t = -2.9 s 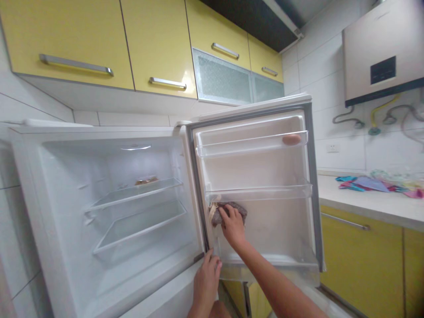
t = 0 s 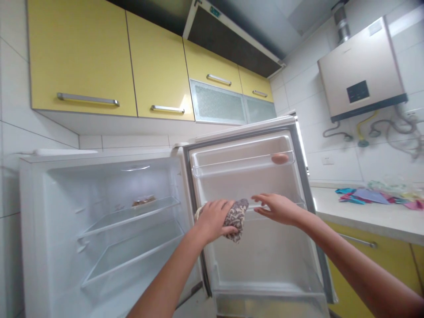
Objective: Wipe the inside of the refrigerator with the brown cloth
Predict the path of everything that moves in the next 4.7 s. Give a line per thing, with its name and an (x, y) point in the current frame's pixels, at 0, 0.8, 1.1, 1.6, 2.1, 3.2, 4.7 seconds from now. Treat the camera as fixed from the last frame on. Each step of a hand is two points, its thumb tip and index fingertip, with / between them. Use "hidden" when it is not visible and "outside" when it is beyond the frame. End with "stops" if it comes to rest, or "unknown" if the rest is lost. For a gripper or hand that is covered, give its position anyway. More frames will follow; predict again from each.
brown patterned cloth: (229, 219) (225, 220) (226, 214) (221, 206) (214, 201) hidden (299, 228)
left hand: (235, 230)/(235, 203) (231, 204)/(232, 205) (237, 231)/(228, 200) (218, 217)/(222, 197) (220, 215)/(210, 190) unknown
right hand: (255, 208)/(252, 202) (240, 216)/(235, 212) (235, 206)/(234, 206) (236, 208)/(225, 195) (214, 182)/(208, 177) (267, 196)/(259, 192) (311, 192)/(323, 181)

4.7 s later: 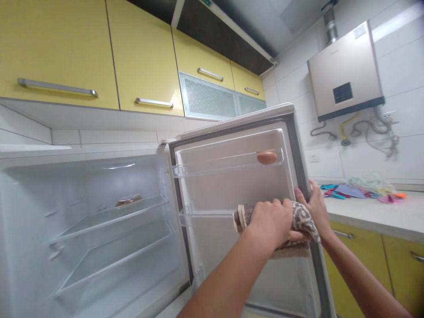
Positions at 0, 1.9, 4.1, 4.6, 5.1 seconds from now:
brown patterned cloth: (284, 226) (190, 228) (274, 214) (228, 211) (243, 201)
left hand: (316, 240)/(285, 211) (198, 219)/(189, 213) (292, 234)/(284, 203) (242, 207)/(237, 206) unknown

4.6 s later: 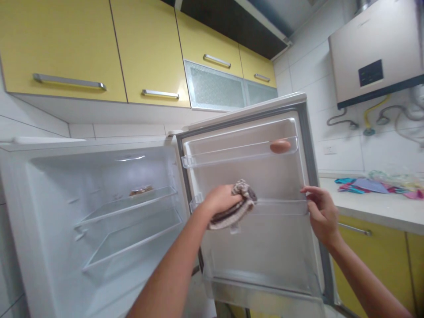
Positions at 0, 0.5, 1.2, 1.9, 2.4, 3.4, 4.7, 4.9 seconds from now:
brown patterned cloth: (235, 202) (251, 193) (274, 178) (260, 179) (253, 179) (240, 179) (233, 188) (232, 189)
right hand: (308, 200)/(304, 190) (310, 203)/(304, 194) (310, 204)/(303, 198) (310, 204)/(302, 198) (311, 205)/(303, 199) (311, 208)/(303, 199) (310, 205)/(301, 197) (309, 204)/(301, 196)

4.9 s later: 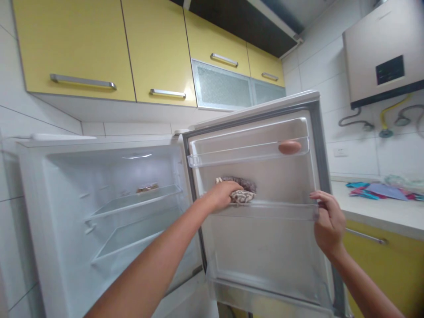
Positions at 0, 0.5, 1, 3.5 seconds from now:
brown patterned cloth: (238, 190) (261, 196) hidden (290, 147)
left hand: (231, 196)/(245, 193) (252, 197)/(265, 197) unknown
right hand: (321, 208)/(312, 200) (321, 207)/(311, 199) (320, 207)/(311, 198) (323, 149)/(307, 149)

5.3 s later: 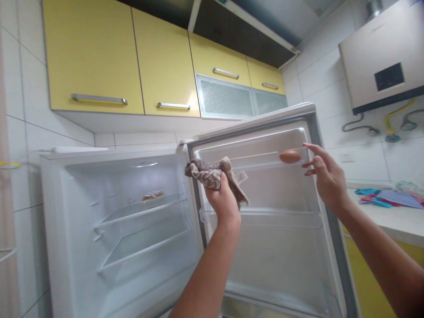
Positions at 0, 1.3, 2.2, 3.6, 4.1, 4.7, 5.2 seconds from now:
brown patterned cloth: (215, 177) (258, 153) (279, 144) (118, 295) (163, 281) (173, 271) (129, 298)
white refrigerator door: (257, 218) (249, 219) (252, 217) (278, 220) stops
left hand: (223, 173)/(213, 168) (256, 154)/(262, 153) (266, 146)/(272, 138) (132, 285)/(134, 275) (180, 285)/(173, 274) (177, 284)/(178, 274) (135, 307)/(137, 296)
right hand: (314, 157)/(306, 146) (313, 156)/(305, 144) (308, 157)/(304, 145) (224, 280)/(216, 263) unknown

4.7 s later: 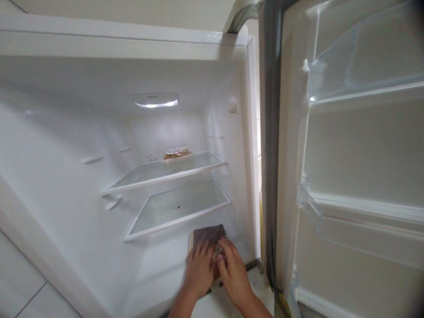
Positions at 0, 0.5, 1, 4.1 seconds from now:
brown patterned cloth: (209, 247) (160, 263) (227, 247) (216, 234)
left hand: (215, 262)/(215, 247) (169, 275)/(169, 260) (217, 256)/(221, 243) (155, 293)/(156, 278)
right hand: (221, 258)/(218, 242) (227, 257)/(224, 244) (220, 248)/(221, 237) (204, 240)/(209, 228)

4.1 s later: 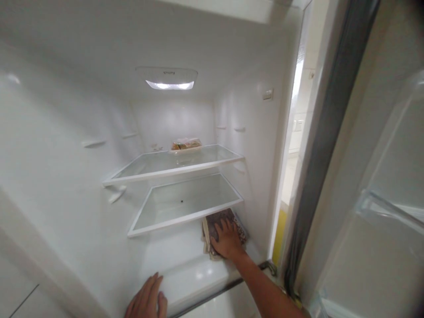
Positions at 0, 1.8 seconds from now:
brown patterned cloth: (224, 231) (181, 218)
right hand: (212, 238)/(216, 224) (167, 224)/(173, 213)

